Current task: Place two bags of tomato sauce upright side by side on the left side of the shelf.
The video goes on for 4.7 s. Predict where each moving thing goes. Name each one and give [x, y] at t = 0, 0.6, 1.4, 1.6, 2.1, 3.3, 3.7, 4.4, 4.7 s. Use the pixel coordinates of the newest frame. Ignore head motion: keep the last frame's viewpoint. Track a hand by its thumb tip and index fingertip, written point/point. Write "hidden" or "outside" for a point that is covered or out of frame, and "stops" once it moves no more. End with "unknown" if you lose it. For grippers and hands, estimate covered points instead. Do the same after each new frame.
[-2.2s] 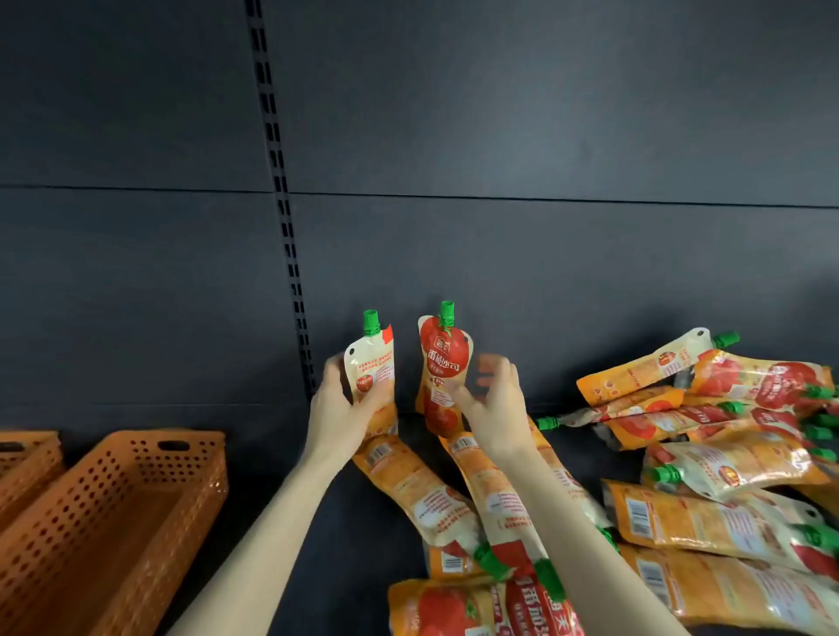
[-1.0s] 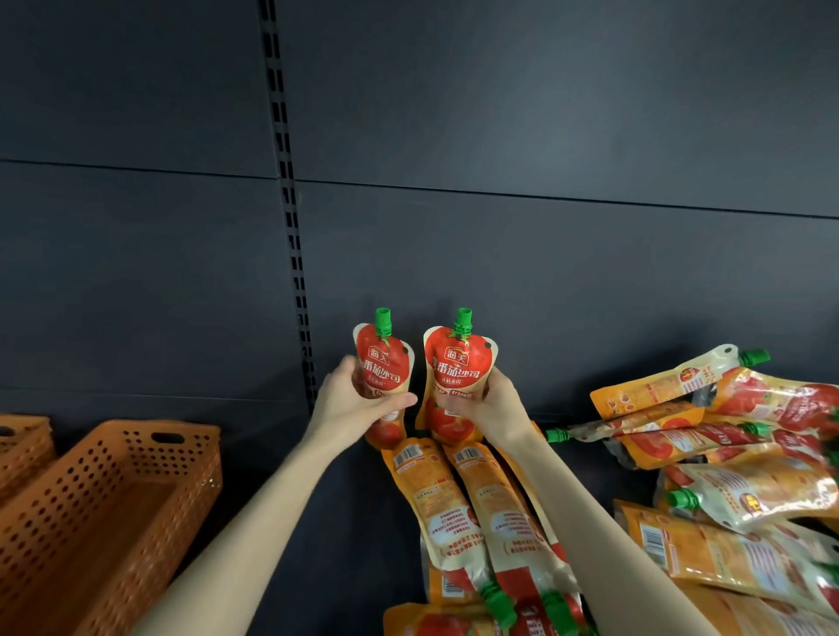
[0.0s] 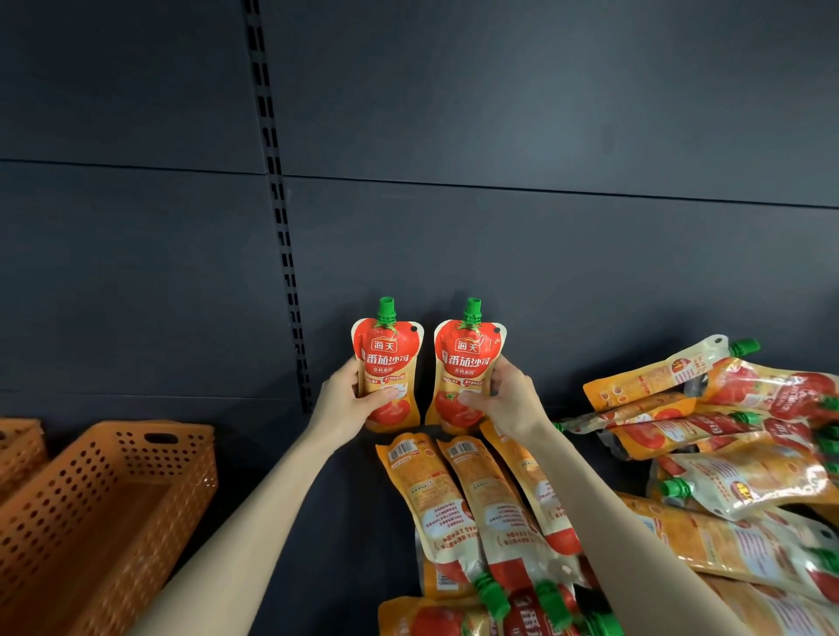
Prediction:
tomato sauce pouch with green cap: [387, 371] [387, 371] [392, 346] stops
tomato sauce pouch with green cap: [465, 371] [466, 371] [473, 356] stops
tomato sauce pouch with green cap: [433, 506] [433, 506] [433, 506] [439, 510] [446, 512] [375, 413] stops
tomato sauce pouch with green cap: [498, 514] [498, 514] [498, 514] [508, 516] [516, 523] [461, 416] [462, 407] stops
left hand: [398, 388]/[383, 357] [397, 386]/[376, 359] [466, 517]/[415, 477] [460, 520]/[429, 494] [459, 530]/[437, 496] [392, 437]/[381, 399] [394, 444]/[380, 406] [397, 444]/[368, 405] [389, 468]/[365, 427]
right hand: [457, 390]/[466, 361] [455, 387]/[469, 356] [516, 555]/[505, 500] [536, 633]/[508, 517] [540, 593]/[519, 519] [446, 436]/[459, 401] [451, 431]/[469, 393] [453, 431]/[472, 396] [512, 434]/[516, 418]

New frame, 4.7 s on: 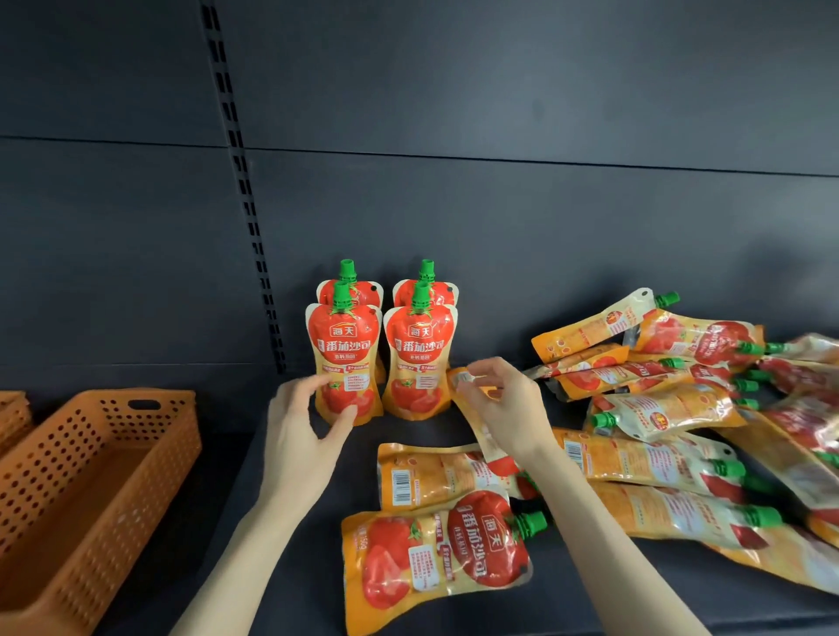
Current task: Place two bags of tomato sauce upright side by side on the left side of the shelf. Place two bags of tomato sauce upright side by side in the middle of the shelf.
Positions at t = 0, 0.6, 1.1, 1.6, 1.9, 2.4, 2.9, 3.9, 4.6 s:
tomato sauce pouch with green cap: [596, 328] [596, 328] [609, 326] [612, 293] [608, 299] [609, 348] [576, 353] [524, 305] [527, 321]
tomato sauce pouch with green cap: [697, 338] [697, 338] [689, 337] [703, 331] [682, 342] [648, 396] [657, 357] [591, 305] [589, 316]
left hand: [353, 409]/[331, 375] [598, 355]/[589, 339] [616, 328]/[593, 318] [623, 295]/[598, 290] [630, 296]/[598, 281] [617, 356]/[598, 336] [607, 357]/[565, 339] [531, 305]/[521, 296] [533, 318]/[521, 302]
right hand: [460, 376]/[465, 364] [661, 344]/[649, 343] [691, 332]/[699, 308] [701, 318]/[701, 303] [689, 328]/[679, 309] [672, 406]/[678, 395] [675, 354]/[682, 307] [591, 274]/[599, 258] [585, 315]/[596, 288]

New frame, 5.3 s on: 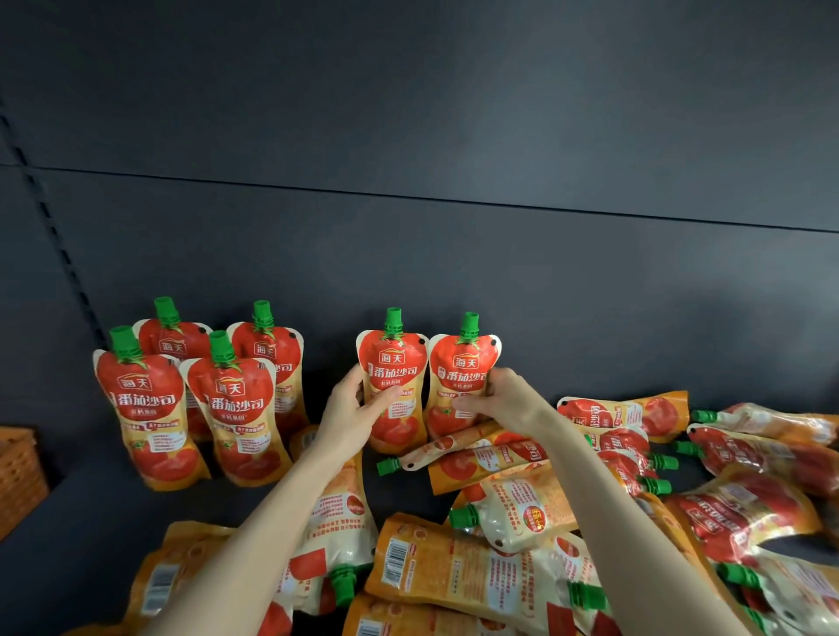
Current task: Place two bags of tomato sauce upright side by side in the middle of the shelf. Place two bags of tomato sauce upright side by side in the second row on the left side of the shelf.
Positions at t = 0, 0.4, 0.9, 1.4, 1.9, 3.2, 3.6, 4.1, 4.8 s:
tomato sauce pouch with green cap: [439, 620] [439, 620] [439, 620] [439, 620] [439, 620] [398, 545] [350, 556] [344, 564] [202, 444]
tomato sauce pouch with green cap: [472, 574] [472, 574] [472, 574] [472, 574] [472, 574] [472, 574] [469, 573] [478, 591] [394, 500]
left hand: [399, 385]/[388, 358] [398, 385]/[386, 357] [392, 399]/[375, 368] [393, 398]/[370, 370] [384, 441]/[375, 415] [398, 624]/[391, 568] [355, 620]/[351, 569] [342, 616]/[345, 569] [172, 462]/[193, 439]
right hand: [450, 396]/[452, 381] [456, 398]/[465, 378] [456, 397]/[463, 379] [461, 397]/[471, 383] [486, 432]/[486, 420] outside/[533, 532] outside/[514, 569] [487, 560]/[510, 542] [366, 482]/[390, 450]

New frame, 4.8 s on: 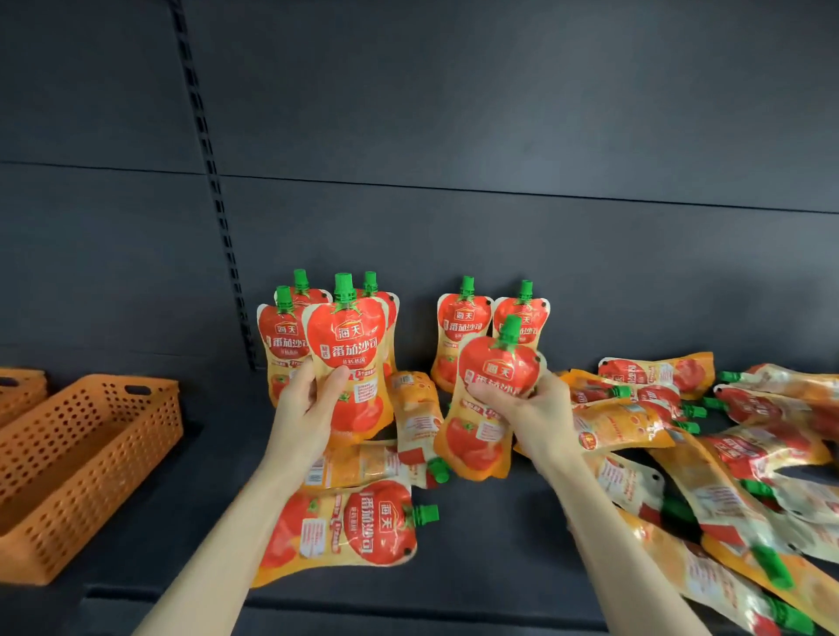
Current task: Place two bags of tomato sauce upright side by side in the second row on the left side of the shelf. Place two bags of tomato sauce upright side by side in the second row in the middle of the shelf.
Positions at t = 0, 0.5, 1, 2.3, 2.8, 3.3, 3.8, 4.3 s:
tomato sauce pouch with green cap: [347, 365] [277, 366] [278, 378] stops
tomato sauce pouch with green cap: [486, 404] [348, 375] stops
tomato sauce pouch with green cap: [417, 420] [417, 420] [417, 420] [417, 420] [417, 420] [417, 420] [443, 408] [460, 392]
tomato sauce pouch with green cap: [577, 380] [577, 380] [577, 380] [577, 380] [553, 384] [562, 374] [547, 352] [547, 358]
left hand: [343, 366]/[348, 356] [267, 366]/[276, 344] [283, 398]/[271, 369] [474, 419]/[468, 403] [518, 407]/[504, 392] [525, 362]/[507, 364] [477, 449]/[448, 412] [466, 411]/[466, 394]
right hand: [471, 384]/[487, 363] [333, 353]/[347, 334] [337, 376]/[349, 344] [527, 388]/[528, 381] [557, 389]/[557, 375] [548, 385]/[544, 367] [538, 360]/[535, 350] [538, 363]/[533, 350]

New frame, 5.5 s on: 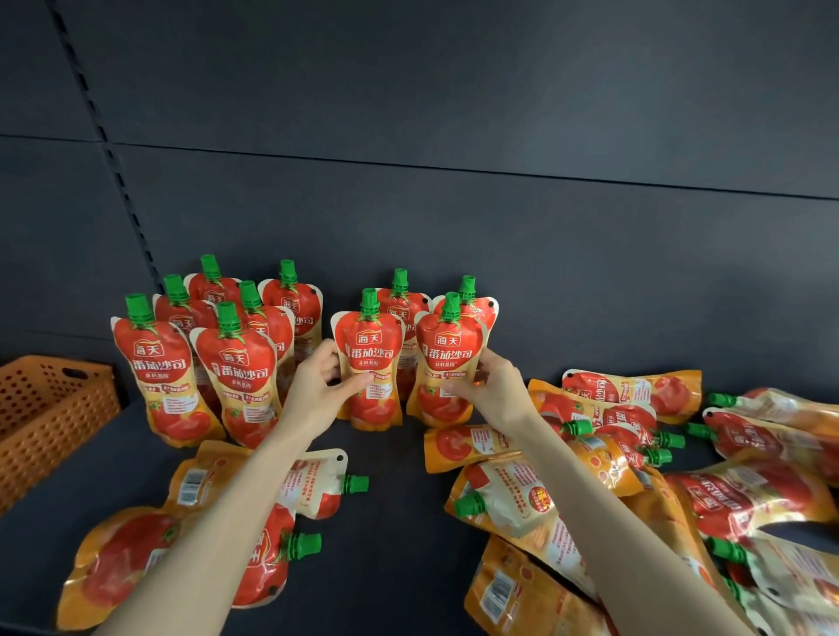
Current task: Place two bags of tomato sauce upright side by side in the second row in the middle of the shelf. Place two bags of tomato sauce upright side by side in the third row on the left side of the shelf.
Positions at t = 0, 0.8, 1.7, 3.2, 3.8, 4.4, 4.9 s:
tomato sauce pouch with green cap: [177, 561] [177, 561] [177, 561] [164, 610] [199, 577] [254, 486] [267, 437]
tomato sauce pouch with green cap: [262, 480] [262, 480] [262, 480] [262, 514] [318, 548] [335, 496] [348, 456]
left hand: [374, 375]/[360, 347] [380, 382]/[369, 357] [381, 388]/[362, 359] outside/[198, 551] [188, 597]/[172, 558] [260, 489]/[229, 456] [268, 462]/[267, 415]
right hand: [440, 377]/[449, 349] [431, 391]/[458, 353] [439, 388]/[466, 361] [288, 560]/[319, 528] [359, 549]/[360, 531] [349, 476]/[374, 455] [322, 463]/[366, 400]

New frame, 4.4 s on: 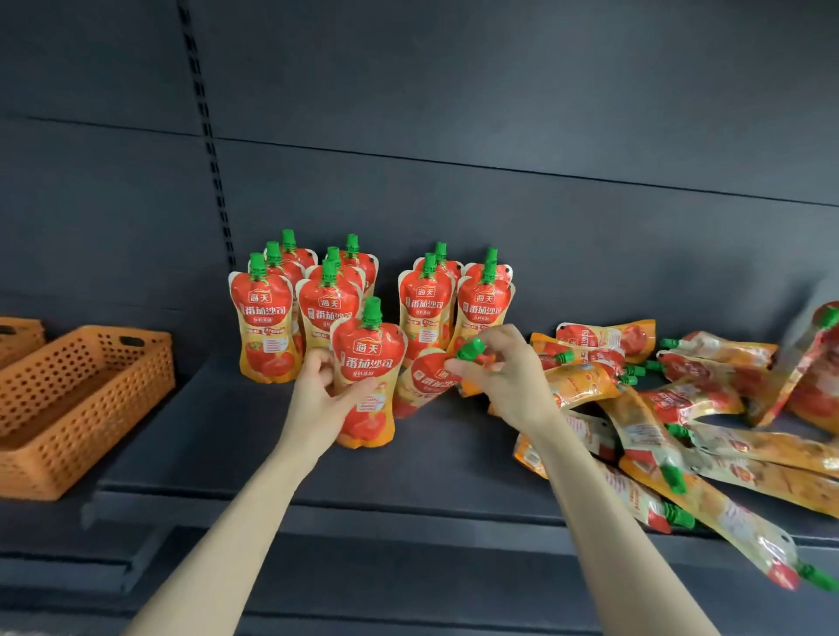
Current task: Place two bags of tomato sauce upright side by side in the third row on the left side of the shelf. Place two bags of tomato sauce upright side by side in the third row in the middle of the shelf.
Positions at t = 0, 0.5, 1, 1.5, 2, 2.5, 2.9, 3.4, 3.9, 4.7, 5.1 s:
tomato sauce pouch with green cap: [367, 382] [357, 361] [352, 357] [351, 356] [347, 358] [347, 358] [347, 358] hidden hidden hidden hidden
tomato sauce pouch with green cap: [435, 376] [426, 366] [423, 356] stops
tomato sauce pouch with green cap: [606, 338] [606, 338] [606, 338] [606, 338] [606, 338] [606, 338] [606, 338] [606, 338] [600, 339] [641, 316] [629, 318]
tomato sauce pouch with green cap: hidden [582, 356] [582, 356] [582, 356] [582, 356] [582, 356] [582, 356] [582, 356] [582, 356] [577, 331] [565, 318]
left hand: [378, 379]/[354, 358] [364, 374]/[356, 343] [358, 375]/[350, 346] [360, 376]/[344, 346] [337, 384]/[320, 356] [515, 413]/[517, 396] [670, 407]/[669, 398] [597, 338]/[575, 321] [585, 346]/[557, 326] [582, 322]/[577, 323] [570, 309]/[562, 298]
right hand: [447, 360]/[458, 351] [409, 370]/[434, 328] [408, 372]/[421, 346] [406, 373]/[425, 344] [422, 376]/[443, 347] [602, 410]/[597, 397] [729, 406]/[715, 398] [653, 322]/[646, 312] [625, 325]/[620, 326] [663, 319]/[662, 324] [626, 324]/[633, 314]

